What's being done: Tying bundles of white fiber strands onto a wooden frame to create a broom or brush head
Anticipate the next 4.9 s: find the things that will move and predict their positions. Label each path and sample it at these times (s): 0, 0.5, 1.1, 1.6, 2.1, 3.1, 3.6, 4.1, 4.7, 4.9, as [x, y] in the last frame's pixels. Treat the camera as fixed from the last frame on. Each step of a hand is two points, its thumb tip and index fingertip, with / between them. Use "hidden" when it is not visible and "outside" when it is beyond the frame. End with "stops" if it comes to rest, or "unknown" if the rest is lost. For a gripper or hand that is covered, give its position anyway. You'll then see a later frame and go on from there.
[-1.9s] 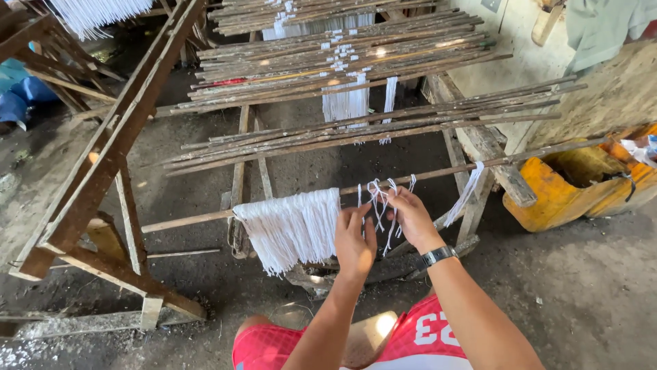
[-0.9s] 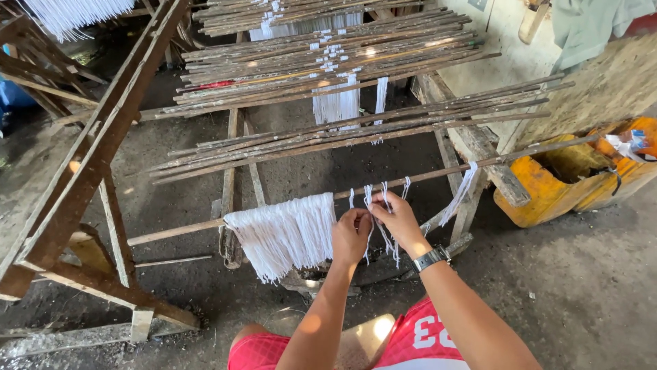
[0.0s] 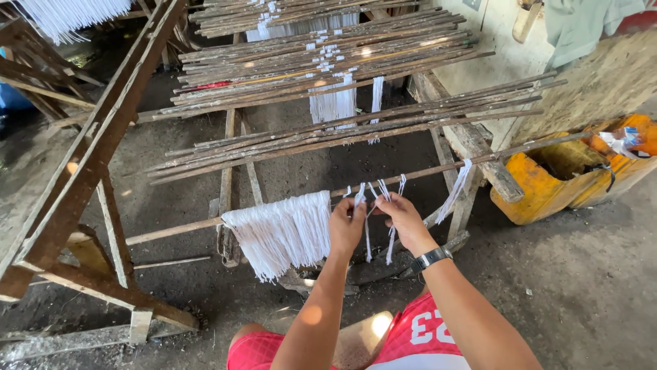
few loose white strands: [390, 216] [376, 217] [388, 217] [388, 217] [458, 189] hidden hidden hidden hidden hidden
few loose white strands: hidden [353, 209] [359, 209] [359, 209] [359, 209] [364, 238] [369, 227] [382, 227] [381, 225] [378, 216]
left hand: [360, 207]/[362, 207] [369, 240]/[353, 238] [369, 248]/[369, 245] [379, 210]/[369, 193] [472, 201]/[454, 179] [338, 237]/[338, 232] [346, 209]/[351, 212] [352, 211]/[351, 207] [358, 200]/[357, 199] [358, 198]/[361, 201]
right hand: [377, 200]/[377, 201] [363, 210]/[361, 212] [387, 214]/[385, 209] [403, 229]/[398, 219] [396, 297]/[395, 293] [362, 223]/[357, 221] [376, 212]/[369, 213] [384, 208]/[384, 209] [377, 214]/[382, 210] [378, 216]/[379, 213]

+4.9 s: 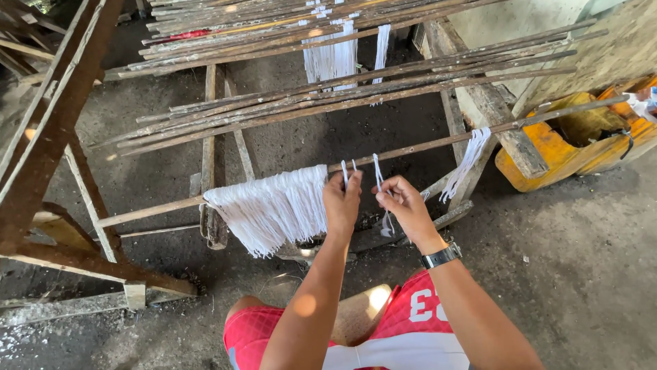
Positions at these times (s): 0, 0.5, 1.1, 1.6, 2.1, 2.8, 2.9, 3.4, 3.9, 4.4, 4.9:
few loose white strands: [380, 195] [379, 201] [350, 205] [357, 209] [359, 207] [361, 213] [361, 214] [361, 214] [361, 212] stops
left hand: [358, 175]/[361, 177] [351, 189]/[350, 182] [346, 211]/[348, 212] [344, 219]/[346, 219] [339, 216]/[347, 220] [354, 234]/[356, 236] [355, 233]/[357, 237] [348, 234]/[352, 233] [342, 231]/[346, 235] [353, 252]/[348, 249] [342, 268]/[337, 265]
right hand: [379, 195]/[381, 191] [392, 192]/[397, 175] [354, 206]/[352, 199] [354, 207]/[354, 209] [370, 203]/[365, 198] [354, 218]/[356, 217] [353, 218]/[356, 217] [354, 222]/[355, 220] [351, 225]/[353, 219] [346, 224]/[348, 221] [351, 220]/[350, 215]

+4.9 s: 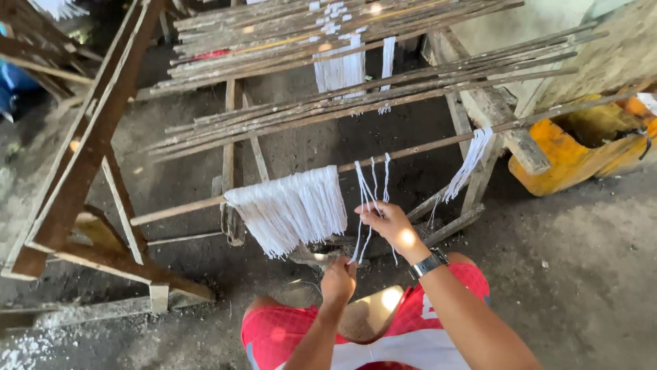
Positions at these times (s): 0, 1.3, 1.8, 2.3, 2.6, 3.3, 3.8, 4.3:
few loose white strands: [369, 200] [381, 187] [375, 201] [375, 201] [368, 196] [376, 190] [378, 205] [424, 166]
left hand: [352, 259]/[348, 258] [329, 201]/[338, 205] [348, 203]/[350, 202] [337, 210]/[330, 197] [362, 195]/[355, 184] [358, 178]/[365, 175] [357, 180]/[363, 174] [457, 161]/[446, 154]
right hand: [360, 210]/[358, 206] [387, 198]/[388, 198] [376, 211]/[374, 210] [377, 215]/[371, 216] [372, 225]/[360, 220] [389, 167]/[380, 166] [394, 184]/[380, 173] [426, 226]/[426, 215]

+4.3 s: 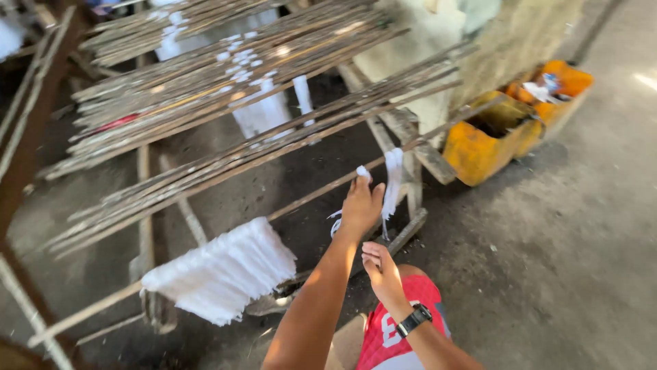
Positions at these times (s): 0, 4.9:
right hand: [367, 253]/[366, 241] [399, 141]/[394, 141]

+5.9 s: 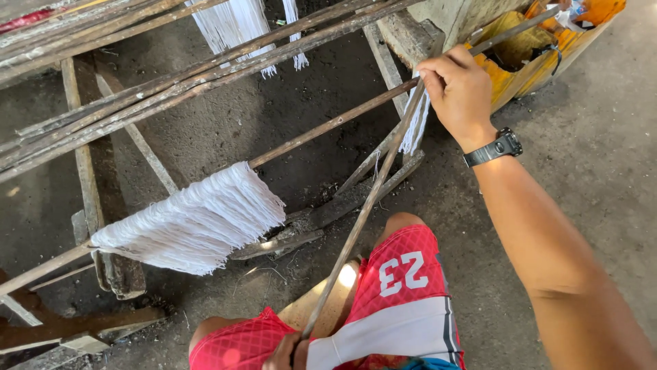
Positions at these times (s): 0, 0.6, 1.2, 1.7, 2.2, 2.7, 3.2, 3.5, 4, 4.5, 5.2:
small bundle of white strands: [415, 115] [399, 120] [467, 83] [445, 55] [409, 9] outside outside outside [251, 5] [253, 31] [253, 31]
thin wooden stick: [368, 206] [376, 187] [435, 164] [465, 173] [537, 193] [197, 15] outside outside [216, 16] [173, 17] [173, 17]
long wooden rod draped with white strands: [313, 134] [313, 136] [308, 105] [306, 121] [304, 134] [304, 134] [320, 133] [320, 130] [320, 133] [314, 137] [301, 138]
left hand: [301, 341]/[311, 337] [318, 332]/[314, 337] [246, 154]/[233, 147] [246, 161]/[235, 155] [328, 313]/[357, 301] [163, 113]/[172, 101] outside [136, 4]/outside [195, 38]/[187, 35] [221, 27]/[218, 21] [174, 191]/[171, 201]
right hand: [424, 68]/[417, 67] [425, 67]/[395, 78] outside unknown

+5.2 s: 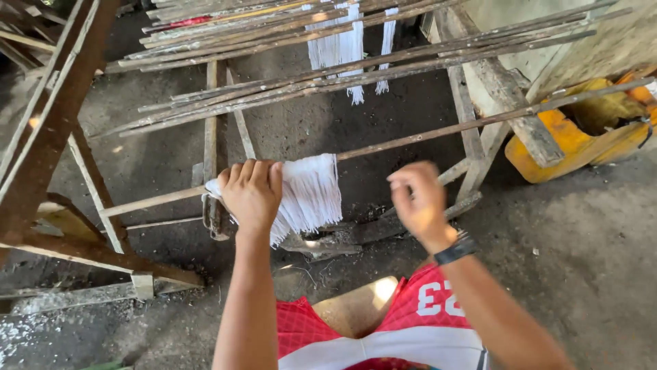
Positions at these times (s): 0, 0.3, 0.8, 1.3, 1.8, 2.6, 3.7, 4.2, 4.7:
small tuft of white strands: hidden [334, 182] [408, 182] [406, 197] [399, 182] [394, 179] [399, 201] stops
left hand: [277, 164]/[272, 172] [275, 164]/[273, 170] [272, 165]/[271, 169] [387, 188]/[384, 180] [388, 161]/[391, 162] [360, 162]/[367, 165] [402, 213]/[399, 215] [402, 222]/[397, 221] [403, 219]/[398, 220]
right hand: [400, 176]/[393, 177] [330, 174]/[333, 171] [414, 154]/[412, 156] [413, 188]/[412, 182] [428, 172]/[423, 173] [408, 154]/[404, 151] [402, 204]/[404, 197] [404, 210]/[403, 206] [403, 207]/[403, 207]

